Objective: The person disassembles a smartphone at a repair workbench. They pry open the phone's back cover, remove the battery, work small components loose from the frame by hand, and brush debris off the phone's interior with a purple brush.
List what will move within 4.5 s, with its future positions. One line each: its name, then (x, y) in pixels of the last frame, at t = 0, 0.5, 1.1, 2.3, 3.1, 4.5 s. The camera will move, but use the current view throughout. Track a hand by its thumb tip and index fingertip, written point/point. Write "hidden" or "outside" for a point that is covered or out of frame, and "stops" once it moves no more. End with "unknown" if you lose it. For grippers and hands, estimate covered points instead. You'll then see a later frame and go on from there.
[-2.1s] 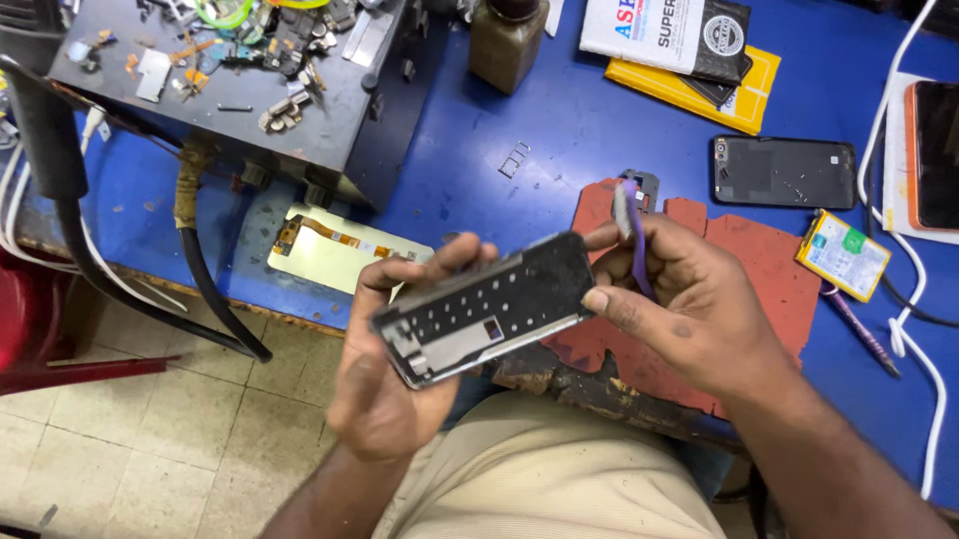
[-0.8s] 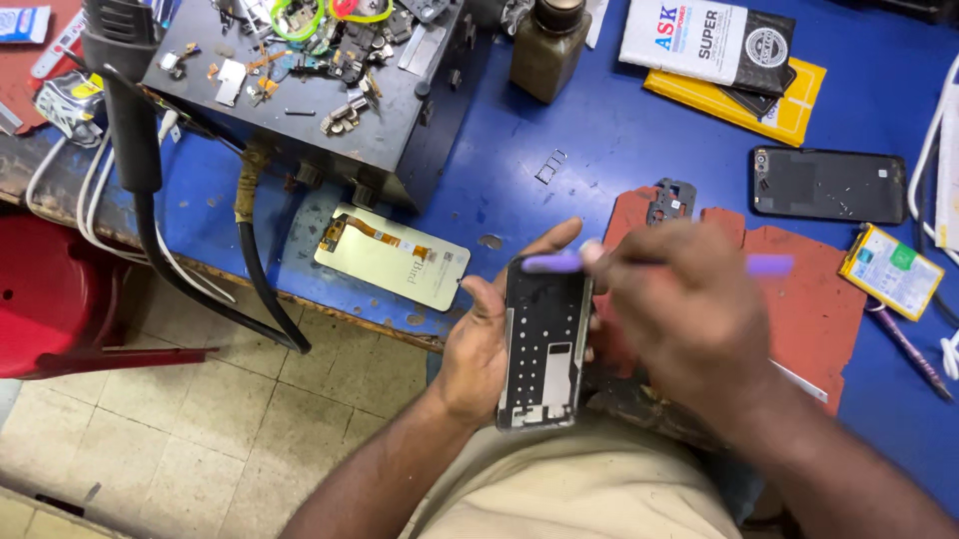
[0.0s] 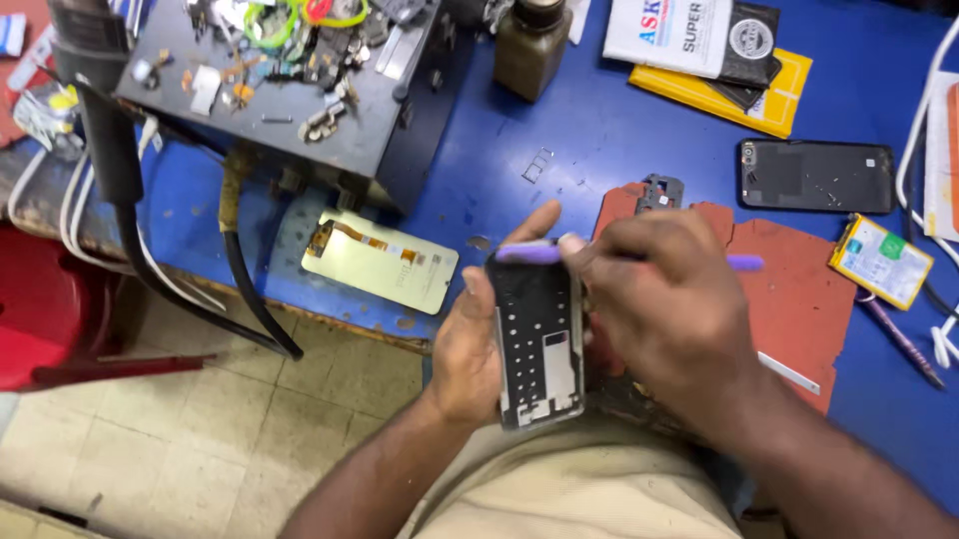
black phone frame: (536, 338) (531, 313) (533, 298) (605, 314) (729, 357) (787, 362)
purple toothbrush: (629, 258) (639, 251) (662, 245) outside stops
thin metal blade: (788, 373) (788, 373) (788, 373) (762, 368) (829, 364) hidden
left hand: (453, 269)/(540, 213) (444, 247)/(533, 190) (439, 226)/(534, 160) (568, 371)/(532, 232) (681, 390)/(661, 276) (793, 394)/(813, 290)
right hand: (609, 271)/(608, 254) (608, 266)/(608, 251) (617, 279)/(607, 257) (775, 386)/(791, 379) (829, 384)/(849, 377) (827, 430)/(815, 420)

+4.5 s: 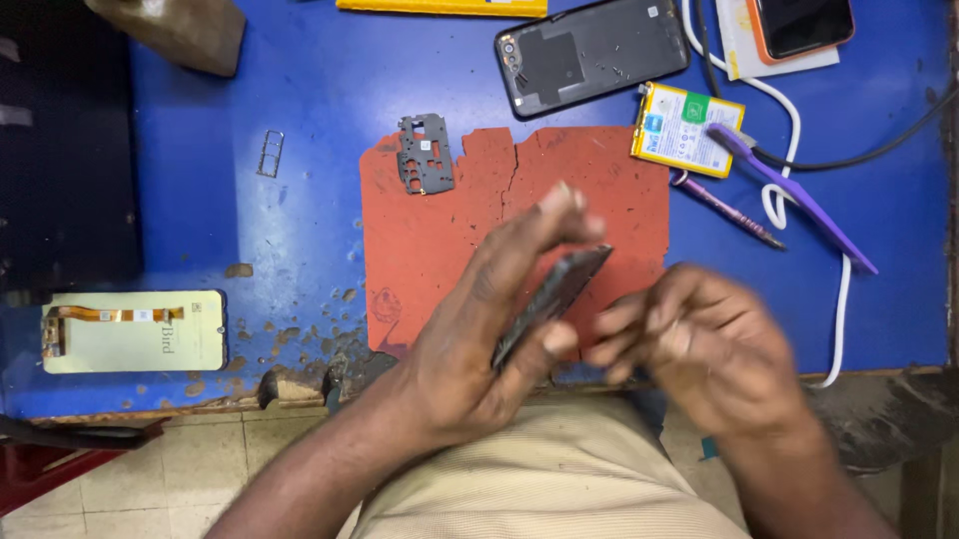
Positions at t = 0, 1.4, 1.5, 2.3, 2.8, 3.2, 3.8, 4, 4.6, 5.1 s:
black phone frame: (548, 304) (539, 277) (540, 279) (532, 278) (528, 303) (522, 340) (525, 359) (524, 365) (517, 306) (526, 327)
thin metal blade: hidden (568, 277) (567, 283) (565, 290) (565, 292) (562, 295) (564, 295) (562, 305) (561, 285) (561, 299)
left hand: (574, 332)/(544, 213) (555, 320)/(546, 208) (551, 317)/(542, 215) (560, 328)/(537, 208) (548, 333)/(536, 279) (528, 395)/(507, 416) (540, 450)/(540, 470) (536, 456)/(539, 472) (542, 338)/(493, 240) (546, 360)/(545, 332)
right hand: (663, 331)/(652, 323) (583, 297)/(585, 275) (583, 297)/(585, 276) (583, 306)/(583, 286) (577, 313)/(579, 292) (580, 315)/(579, 293) (578, 314)/(578, 296) (578, 315)/(578, 296) (578, 306)/(576, 281) (577, 315)/(577, 293)

